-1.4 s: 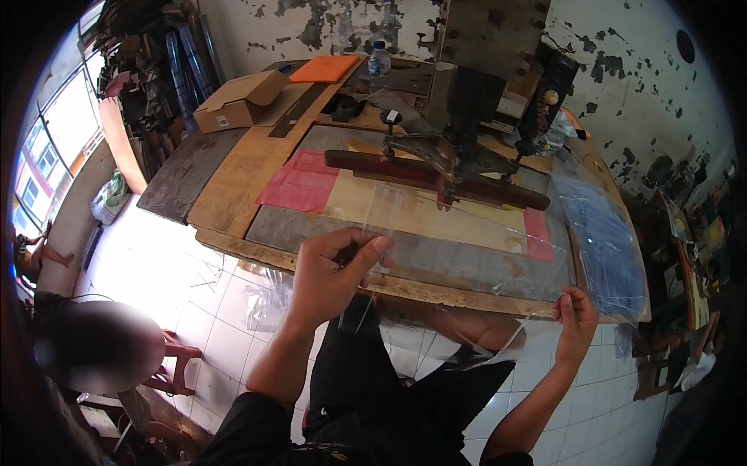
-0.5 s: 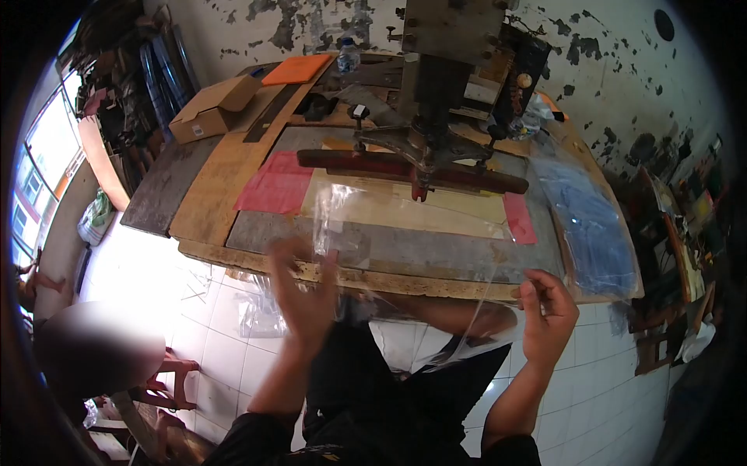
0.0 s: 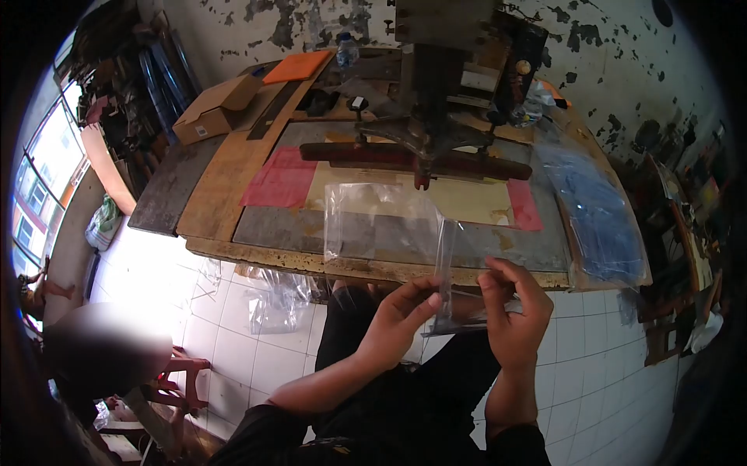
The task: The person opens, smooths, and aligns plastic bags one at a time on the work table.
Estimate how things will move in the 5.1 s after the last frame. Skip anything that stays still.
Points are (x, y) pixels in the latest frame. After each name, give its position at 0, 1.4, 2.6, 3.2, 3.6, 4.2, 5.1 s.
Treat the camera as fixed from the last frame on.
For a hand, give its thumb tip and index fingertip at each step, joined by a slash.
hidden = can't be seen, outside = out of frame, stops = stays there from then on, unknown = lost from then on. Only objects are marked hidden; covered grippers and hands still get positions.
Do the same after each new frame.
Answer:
clear plastic bag: (409, 247) (347, 300) (417, 309) (429, 340) (433, 353) (439, 350) (446, 343)
left hand: (437, 300)/(439, 284) (207, 255)/(225, 231) (341, 262)/(318, 259) (420, 296)/(413, 287) (420, 295)/(414, 285) (438, 290)/(428, 271) (437, 290)/(426, 279)
right hand: (484, 279)/(490, 263) (487, 326)/(490, 337) (515, 357)/(518, 360) (444, 354)/(462, 283) (432, 324)/(438, 275) (445, 293)/(447, 275) (467, 270)/(466, 268)

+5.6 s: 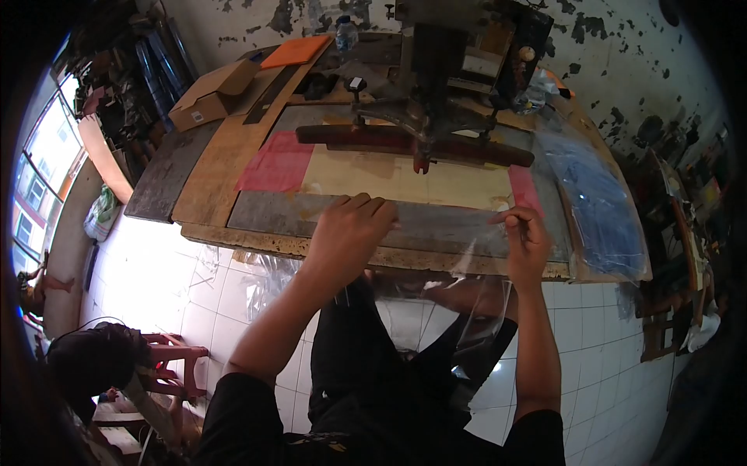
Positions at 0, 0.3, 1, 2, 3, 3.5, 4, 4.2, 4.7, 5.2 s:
clear plastic bag: (438, 291) (439, 294) (428, 294) (426, 290) (421, 281) (426, 276) (425, 304) (422, 293) (425, 272) (419, 237)
left hand: (392, 229)/(388, 218) (375, 279)/(374, 275) (364, 225)/(366, 211) (365, 231)/(363, 211) (335, 206)/(337, 210) (347, 196)/(346, 195) (351, 252)/(347, 249) (349, 254)/(346, 257) (334, 209)/(329, 211) (360, 169)/(352, 166)
right hand: (507, 216)/(501, 217) (512, 226)/(507, 231) (514, 225)/(512, 229) (518, 224)/(511, 230) (516, 231)/(515, 217) (524, 219)/(522, 211) (509, 260)/(511, 257) (509, 265)/(506, 258) (521, 223)/(521, 221) (482, 180)/(484, 178)

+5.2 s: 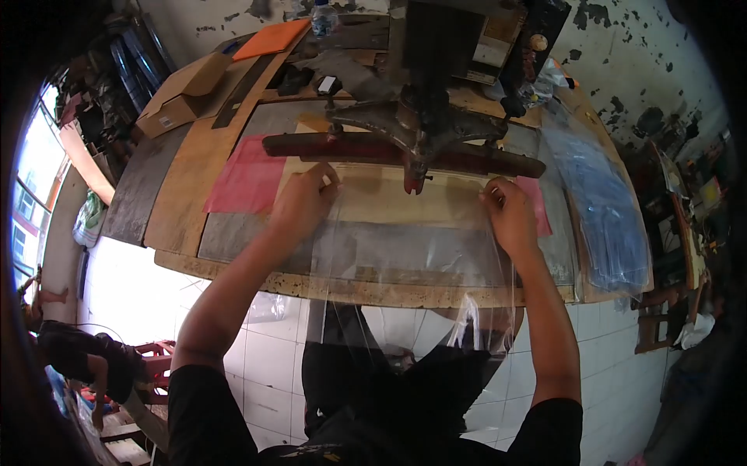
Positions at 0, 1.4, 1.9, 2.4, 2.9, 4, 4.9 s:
clear plastic bag: (411, 266) (414, 234) (407, 239) (407, 243) (412, 259) (419, 285) (420, 285)
left hand: (340, 186)/(330, 182) (340, 182)/(340, 174) (335, 184)/(338, 176) (334, 188)/(339, 179) (325, 222)/(328, 209) (318, 238)/(321, 226) (318, 238)/(322, 227)
right hand: (485, 196)/(487, 193) (494, 196)/(483, 182) (493, 196)/(483, 181) (497, 196)/(485, 180) (508, 222)/(500, 210) (522, 245)/(518, 235) (530, 245)/(523, 237)

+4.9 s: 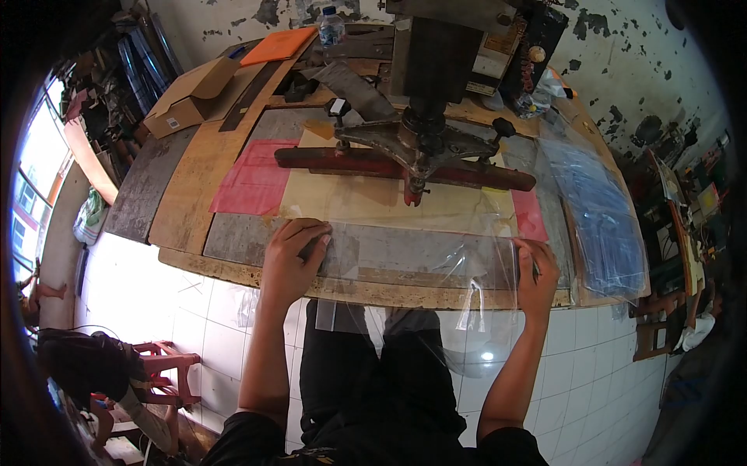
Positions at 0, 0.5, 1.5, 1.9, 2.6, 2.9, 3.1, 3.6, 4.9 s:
clear plastic bag: (420, 285) (420, 285) (415, 282) (417, 284) (436, 321) (438, 323) (437, 322) (531, 298) (458, 441)
left hand: (323, 239)/(327, 228) (322, 239)/(327, 229) (324, 245)/(325, 232) (324, 247)/(323, 231) (340, 258)/(345, 248) (337, 264)/(347, 256) (332, 261)/(347, 262) (391, 339)/(385, 315) (312, 449)/(321, 448)
right hand: (525, 249)/(519, 241) (527, 249)/(520, 242) (509, 215)/(510, 210) (518, 228)/(514, 228) (567, 287)/(556, 283) (564, 285)/(554, 282) (562, 286)/(553, 283) (643, 333)/(644, 321) (573, 394)/(624, 401)

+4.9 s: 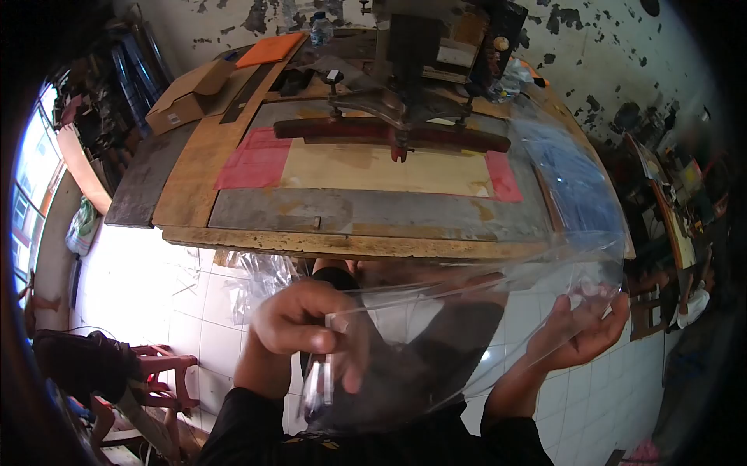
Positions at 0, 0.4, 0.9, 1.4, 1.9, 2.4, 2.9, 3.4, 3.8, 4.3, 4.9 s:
clear plastic bag: (461, 332) (405, 323) (415, 318) (417, 317) (412, 321) (417, 317) (428, 309) (428, 305) (410, 296) (411, 270) (406, 250)
left hand: (319, 337)/(327, 356) (247, 311)/(271, 336) (410, 273)/(419, 284) (431, 289)/(434, 287) (437, 294)/(444, 282) (436, 292)/(446, 274) (419, 299)/(414, 259) (358, 290)/(350, 275) (343, 218)/(336, 198) (352, 200)/(346, 175) (347, 201)/(346, 175)
right hand: (565, 300)/(619, 300) (555, 331)/(557, 323) (437, 316)/(445, 283) (458, 322)/(464, 269) (442, 295)/(451, 267) (451, 286)/(454, 265) (460, 274)/(464, 264) (504, 257)/(506, 254) (503, 221)/(501, 220) (489, 207)/(490, 206) (488, 213)/(492, 204)

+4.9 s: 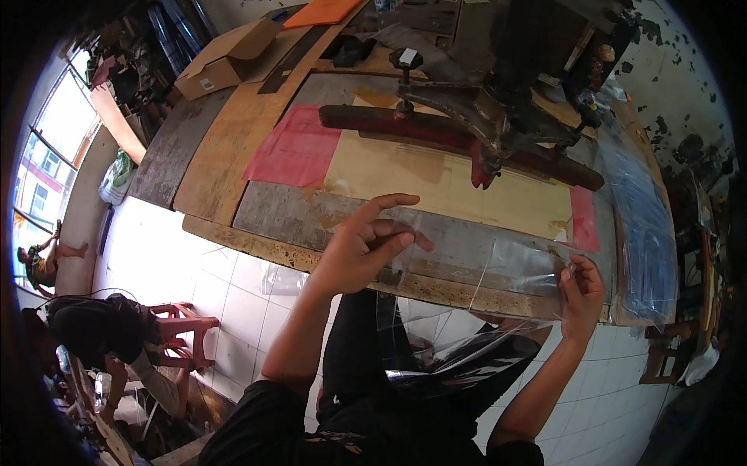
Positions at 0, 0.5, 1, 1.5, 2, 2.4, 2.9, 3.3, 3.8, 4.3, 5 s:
clear plastic bag: (467, 305) (467, 306) (473, 305) (481, 313) (474, 323) (467, 334) (463, 341) (464, 340) (464, 340) (464, 340) (461, 346)
left hand: (408, 238)/(411, 200) (407, 236)/(413, 209) (404, 231)/(408, 209) (397, 235)/(397, 208) (376, 239)/(369, 199) (369, 247)/(359, 206) (359, 250)/(357, 217) (355, 251)/(354, 216) (355, 253)/(351, 218) (353, 257)/(346, 218) (344, 252)/(338, 217)
right hand: (564, 271)/(570, 258) (564, 271)/(569, 258) (568, 287)/(571, 269) (581, 303)/(582, 286) (576, 307)/(581, 290) (581, 319)/(587, 291) (583, 325)/(588, 302) (579, 325)/(583, 305) (582, 320)/(582, 303) (574, 328)/(577, 313) (574, 340)/(584, 332)

